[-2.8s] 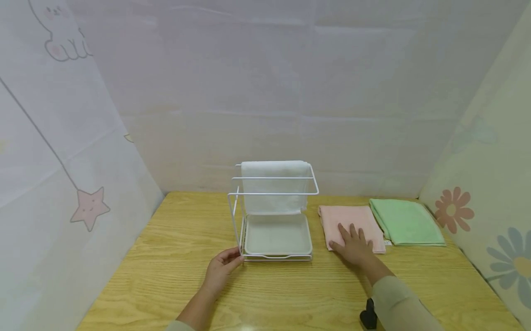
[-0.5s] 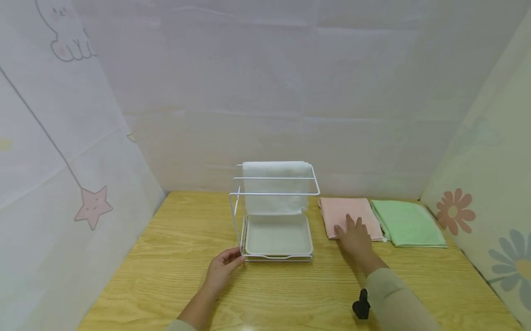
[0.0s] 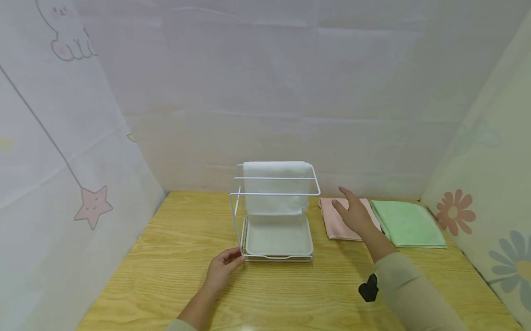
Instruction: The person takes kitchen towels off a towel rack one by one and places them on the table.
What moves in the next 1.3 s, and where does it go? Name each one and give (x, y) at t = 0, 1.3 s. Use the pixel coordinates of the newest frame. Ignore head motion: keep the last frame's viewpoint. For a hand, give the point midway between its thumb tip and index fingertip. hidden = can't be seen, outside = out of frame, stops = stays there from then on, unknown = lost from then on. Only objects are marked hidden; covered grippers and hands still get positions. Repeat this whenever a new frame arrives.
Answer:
right hand: (331, 193) (301, 154)

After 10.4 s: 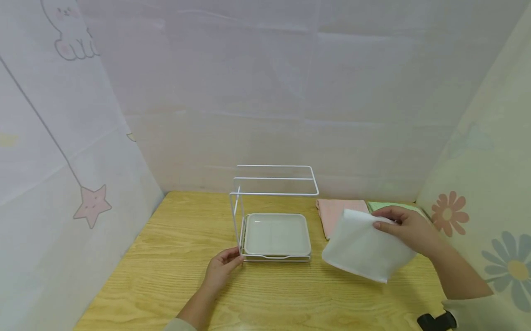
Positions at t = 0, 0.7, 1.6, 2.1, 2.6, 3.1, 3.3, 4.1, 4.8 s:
white towel: (367, 246) (365, 272) (360, 274) (357, 274) (355, 274) (354, 273) (354, 274) (356, 269) (364, 268)
right hand: (366, 219) (364, 245) (350, 240) (347, 240) (346, 242) (347, 240) (347, 242) (335, 260) (342, 262)

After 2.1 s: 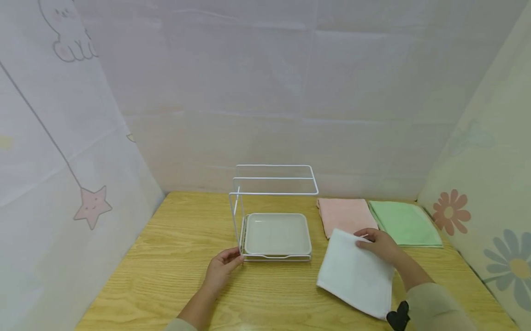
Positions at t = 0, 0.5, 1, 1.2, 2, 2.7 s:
right hand: (347, 240) (346, 242) (347, 239) (348, 241) (336, 259) (343, 262)

